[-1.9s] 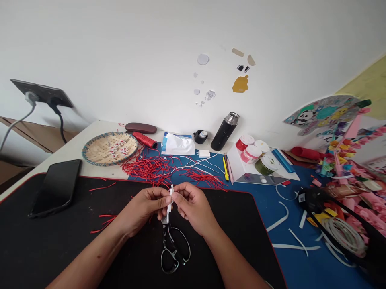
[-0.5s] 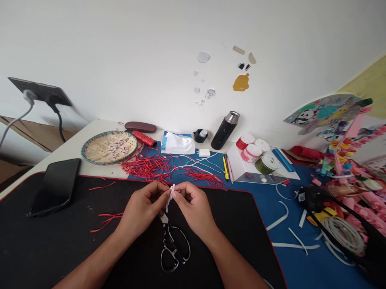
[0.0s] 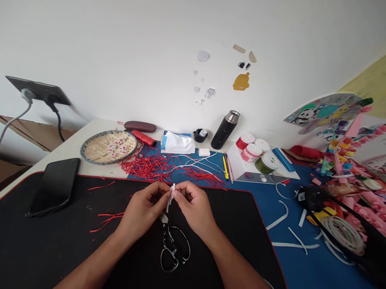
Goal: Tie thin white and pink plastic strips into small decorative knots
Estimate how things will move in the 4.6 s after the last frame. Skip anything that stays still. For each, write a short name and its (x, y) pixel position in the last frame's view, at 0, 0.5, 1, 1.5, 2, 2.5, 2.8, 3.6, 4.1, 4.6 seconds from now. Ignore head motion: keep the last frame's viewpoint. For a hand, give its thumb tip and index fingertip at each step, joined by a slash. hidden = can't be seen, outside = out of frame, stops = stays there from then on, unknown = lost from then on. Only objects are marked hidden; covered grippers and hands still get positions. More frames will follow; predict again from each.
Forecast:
left hand: (173, 193)/(172, 196) (175, 189)/(171, 197) (173, 193)/(169, 200) (176, 196)/(169, 200) (175, 195)/(172, 202) (172, 193)/(171, 201) (175, 193)/(172, 201) (174, 195)/(170, 206) stops

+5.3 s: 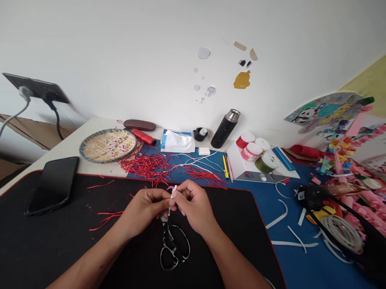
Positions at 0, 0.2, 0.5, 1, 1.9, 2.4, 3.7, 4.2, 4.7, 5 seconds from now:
thin white and pink plastic strips: (173, 195) (173, 195) (172, 194) (171, 196) (172, 198) (171, 197) (163, 189) (165, 190) (168, 191) (169, 192)
left hand: (180, 201)/(176, 209) (180, 200)/(177, 209) (179, 196)/(175, 206) (175, 197)/(171, 209) (175, 196)/(175, 208) (176, 198)/(172, 206) (164, 182)/(163, 186) (167, 185)/(165, 190) (170, 191)/(168, 195) (171, 192)/(168, 197)
right hand: (171, 191)/(177, 195) (172, 190)/(177, 194) (172, 189)/(177, 194) (172, 190)/(171, 194) (173, 188)/(173, 196) (171, 189)/(172, 196) (166, 199)/(161, 190) (165, 200)/(161, 191) (170, 193)/(166, 198) (171, 191)/(171, 197)

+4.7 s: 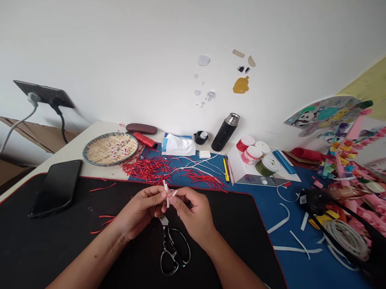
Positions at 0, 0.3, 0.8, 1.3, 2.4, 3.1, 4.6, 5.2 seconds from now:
thin white and pink plastic strips: (168, 194) (170, 195) (170, 195) (170, 196) (172, 197) (174, 200) (172, 199) (172, 193)
left hand: (170, 194)/(168, 198) (171, 195)/(169, 200) (173, 196)/(171, 203) (173, 198)/(170, 205) (181, 204)/(176, 209) (176, 199)/(176, 201) (175, 197)/(173, 201) (174, 191)/(171, 196)
right hand: (170, 196)/(167, 201) (172, 195)/(172, 200) (170, 195)/(174, 198) (170, 194)/(174, 197) (171, 192)/(173, 194) (176, 188)/(175, 194) (175, 189)/(175, 197) (175, 190)/(172, 193)

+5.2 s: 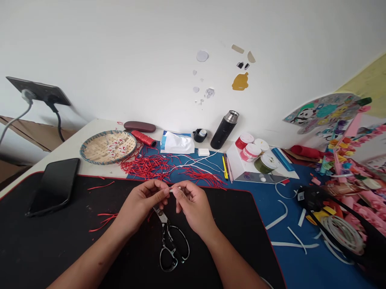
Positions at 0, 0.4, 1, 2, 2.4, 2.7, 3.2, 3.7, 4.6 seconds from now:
right hand: (173, 187)/(171, 191) (174, 189)/(171, 194) (172, 189)/(170, 197) (170, 191)/(168, 193) (172, 187)/(170, 196) (171, 188)/(170, 196) (170, 189)/(170, 197) (169, 191)/(170, 201) (170, 192)/(171, 201)

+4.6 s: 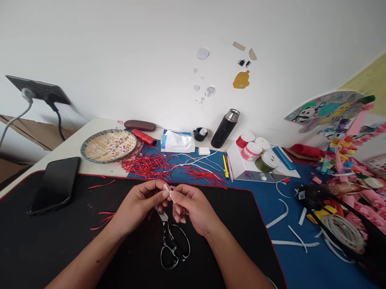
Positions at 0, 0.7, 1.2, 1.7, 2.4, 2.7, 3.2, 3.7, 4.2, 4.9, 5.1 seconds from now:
left hand: (171, 191)/(170, 194) (173, 192)/(170, 197) (175, 194)/(171, 200) (174, 194)/(171, 198) (172, 193)/(170, 195) (169, 187)/(167, 189) (172, 189)/(170, 190) (171, 186)/(167, 190) (171, 187)/(168, 189) (168, 183)/(164, 185) (170, 185)/(166, 187)
right hand: (170, 191)/(172, 200) (170, 190)/(173, 199) (169, 192)/(174, 202) (171, 191)/(176, 201) (169, 192)/(173, 201) (169, 189)/(169, 197) (170, 193)/(167, 197) (171, 190)/(169, 195) (173, 190)/(169, 194) (181, 181)/(176, 180) (175, 189)/(173, 179)

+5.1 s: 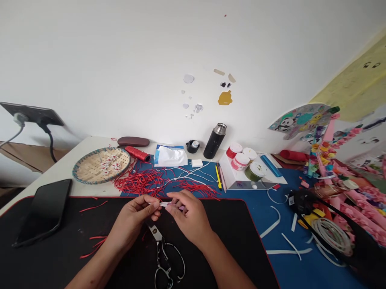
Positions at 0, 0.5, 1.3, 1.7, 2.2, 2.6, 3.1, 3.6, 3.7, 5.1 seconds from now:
right hand: (168, 205)/(165, 195) (166, 208)/(160, 207) (169, 204)/(162, 208) (169, 205)/(162, 207) (168, 206)/(161, 208) (169, 204)/(162, 207) (167, 205)/(163, 206) (166, 204)/(164, 209) (166, 205)/(163, 210) (165, 207)/(162, 212)

